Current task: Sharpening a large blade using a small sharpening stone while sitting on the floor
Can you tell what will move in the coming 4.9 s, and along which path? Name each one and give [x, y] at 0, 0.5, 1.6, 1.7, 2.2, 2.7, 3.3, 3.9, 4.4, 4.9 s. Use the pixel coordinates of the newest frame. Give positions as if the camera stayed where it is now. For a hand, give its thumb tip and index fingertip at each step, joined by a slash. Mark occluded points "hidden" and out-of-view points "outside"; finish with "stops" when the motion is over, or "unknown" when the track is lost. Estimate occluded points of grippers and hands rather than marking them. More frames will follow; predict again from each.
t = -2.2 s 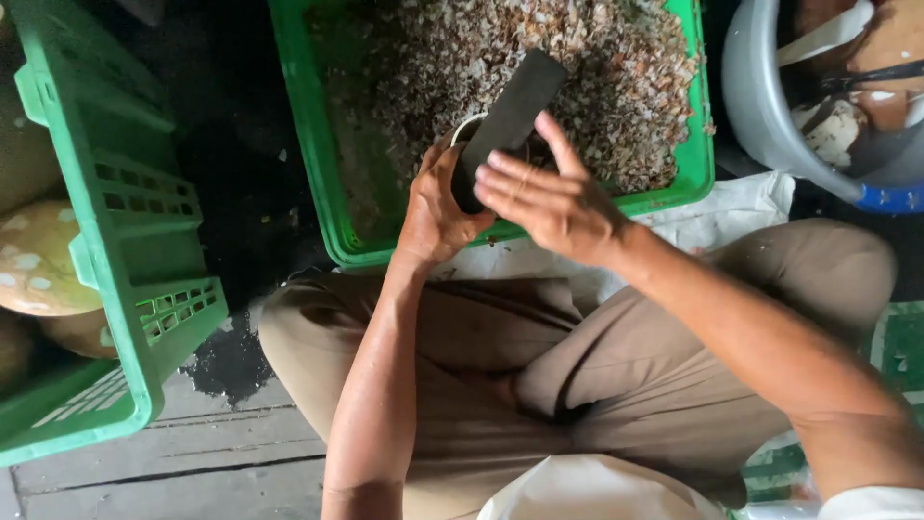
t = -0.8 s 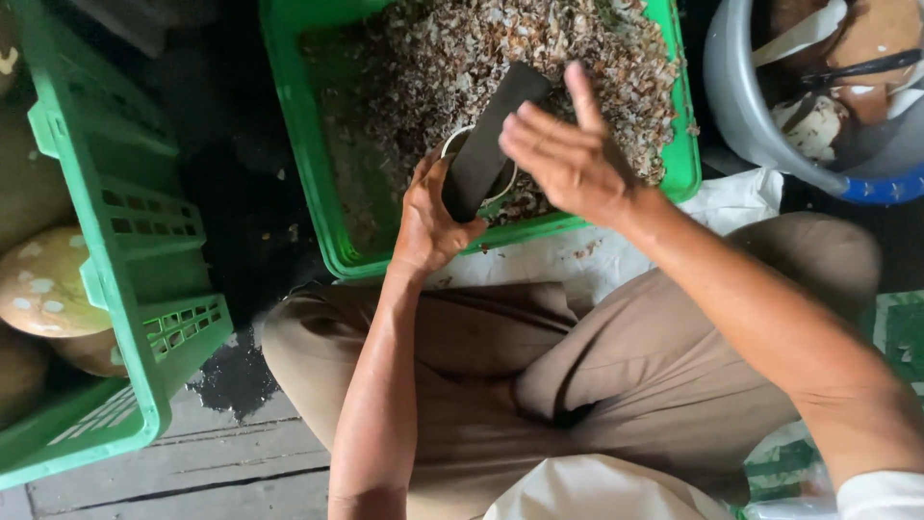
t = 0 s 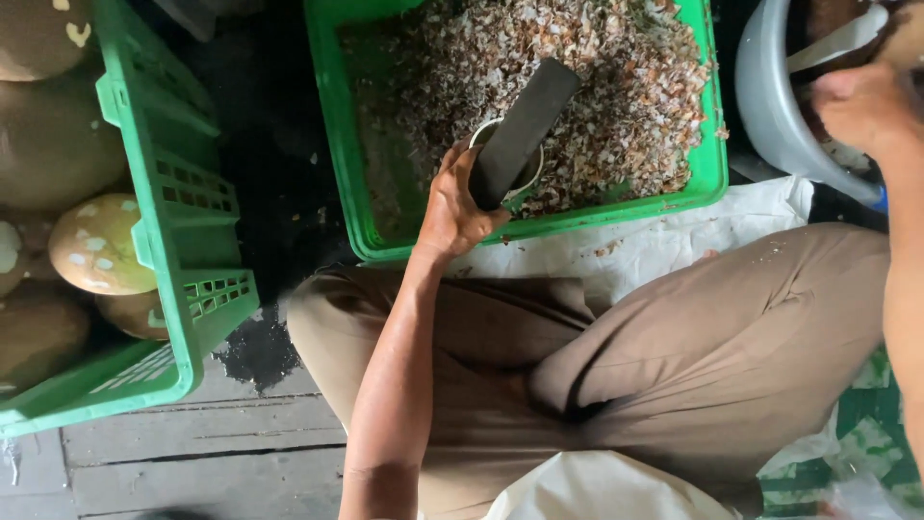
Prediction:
left hand: [502, 213]/[487, 148] [503, 213]/[489, 148] [506, 208]/[490, 154] [503, 211]/[481, 177] [491, 220]/[469, 164] [491, 214]/[464, 167] [493, 220]/[468, 163] [484, 218]/[468, 162] [482, 221]/[466, 162] [495, 221]/[464, 169]
right hand: [822, 102]/[808, 96] [820, 17]/[812, 8] [515, 163]/[498, 156] [521, 153]/[504, 146] [507, 167]/[492, 154] [506, 173]/[487, 157] [509, 173]/[488, 157] [501, 175]/[487, 174] [521, 165]/[506, 140] [524, 154]/[506, 142]

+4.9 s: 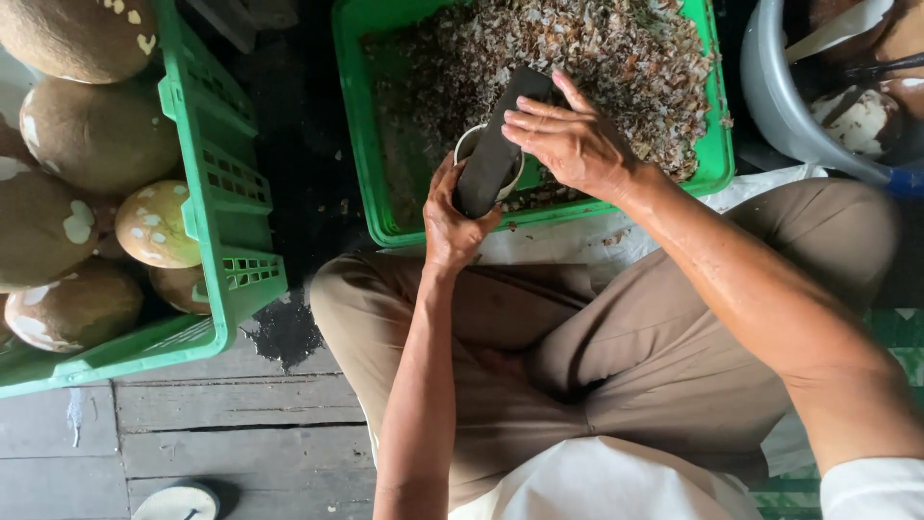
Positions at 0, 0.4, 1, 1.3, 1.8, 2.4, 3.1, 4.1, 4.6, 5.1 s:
right hand: [520, 143]/[503, 132] [507, 176]/[488, 173] [504, 145]/[489, 145] [521, 137]/[500, 135] [510, 148]/[490, 140] stops

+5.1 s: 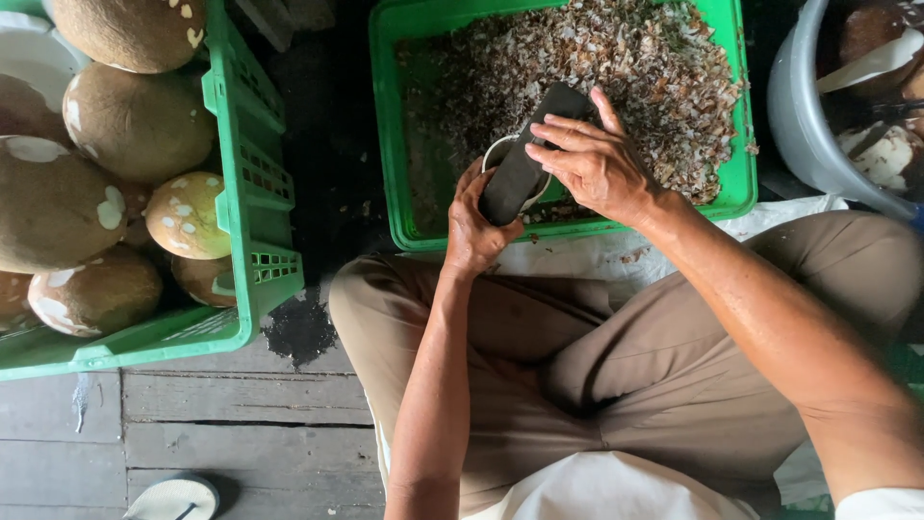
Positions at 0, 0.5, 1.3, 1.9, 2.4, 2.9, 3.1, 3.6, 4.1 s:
right hand: [541, 163]/[527, 153] [542, 163]/[527, 151] [543, 164]/[527, 154] [543, 166]/[527, 152] [544, 157]/[523, 151] [545, 154]/[525, 139] [537, 156]/[514, 137] [540, 150]/[515, 128] [538, 164]/[522, 150]

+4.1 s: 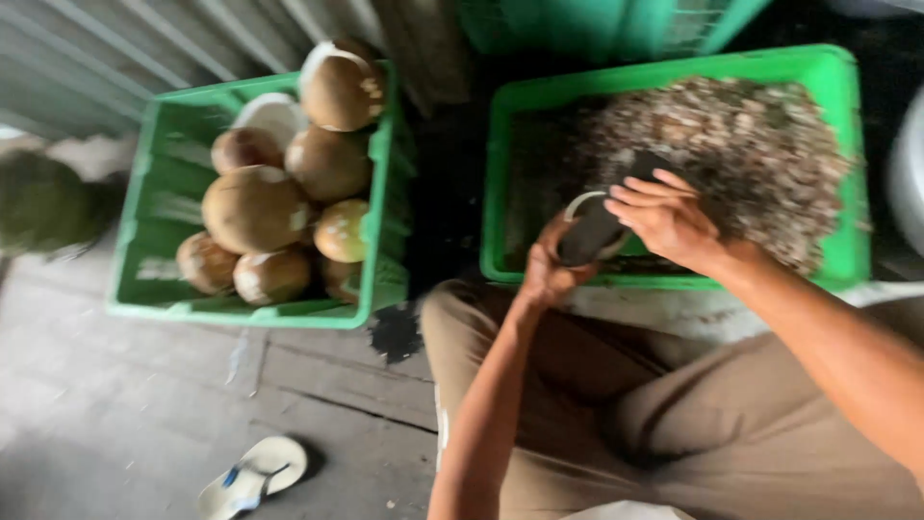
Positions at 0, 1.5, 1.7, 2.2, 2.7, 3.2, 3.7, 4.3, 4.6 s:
right hand: [620, 219]/[606, 206] [631, 222]/[619, 214] [602, 264]/[588, 254] [648, 203]/[633, 195] outside outside [707, 180]/[680, 169] [667, 203]/[649, 192] [650, 214]/[633, 206]

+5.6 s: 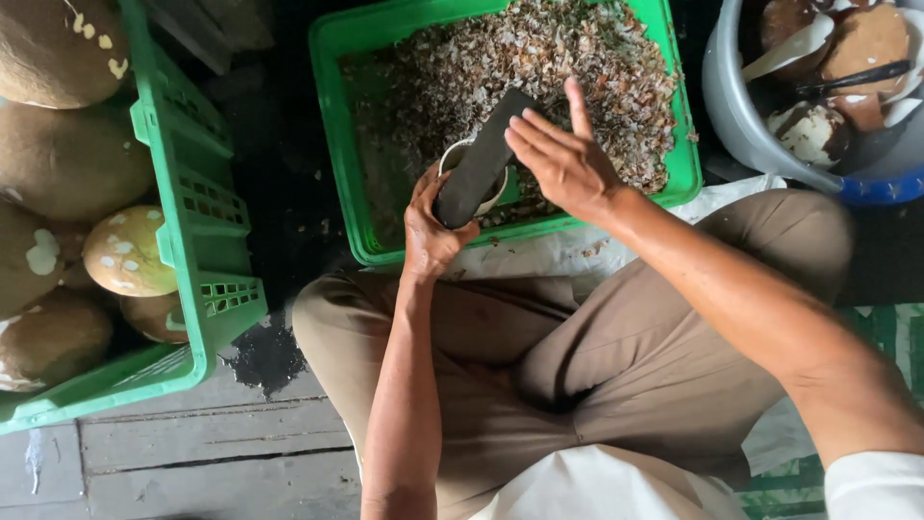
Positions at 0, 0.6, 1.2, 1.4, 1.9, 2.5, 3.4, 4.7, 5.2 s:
left hand: [473, 224]/[453, 172] [471, 220]/[452, 174] [468, 220]/[452, 173] [472, 224]/[455, 174] [468, 222]/[455, 172] [484, 219]/[446, 167] [481, 276]/[489, 270] [497, 289]/[501, 267] [507, 223]/[443, 159]
right hand: [525, 148]/[507, 139] [509, 160]/[479, 156] [499, 157]/[476, 150] [485, 205]/[458, 199] [505, 153]/[483, 148] [518, 148]/[494, 138] [513, 152]/[494, 136] stops

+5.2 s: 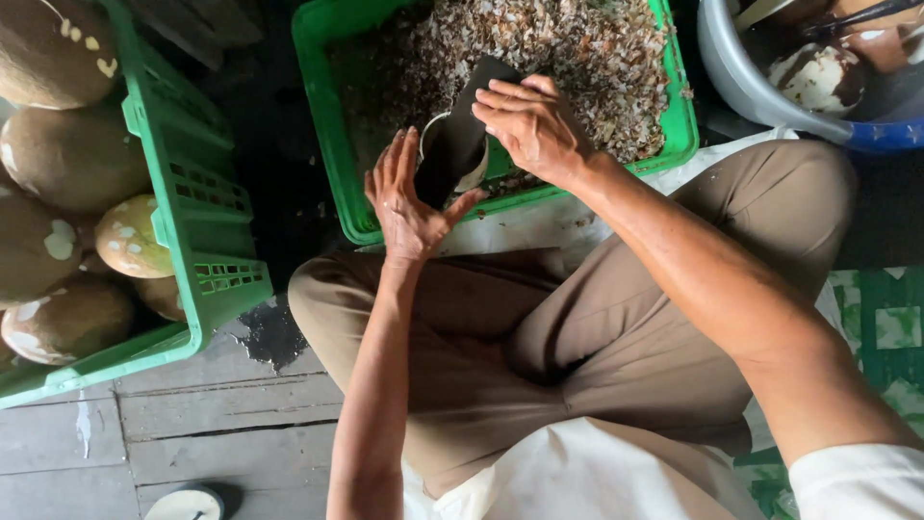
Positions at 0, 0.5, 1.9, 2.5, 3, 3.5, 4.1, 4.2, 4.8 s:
small flat metal blade: hidden hidden hidden [580, 17] [479, 91] [480, 93] hidden hidden hidden
left hand: [482, 191]/[414, 131] [462, 181]/[423, 145] [464, 177]/[424, 141] stops
right hand: [492, 127]/[473, 110] [475, 177]/[448, 170] [777, 51]/[779, 63] [600, 17]/outside [497, 88]/[484, 73] [500, 91]/[484, 75] [493, 133]/[468, 117] [503, 115]/[476, 98] [497, 117]/[472, 103]

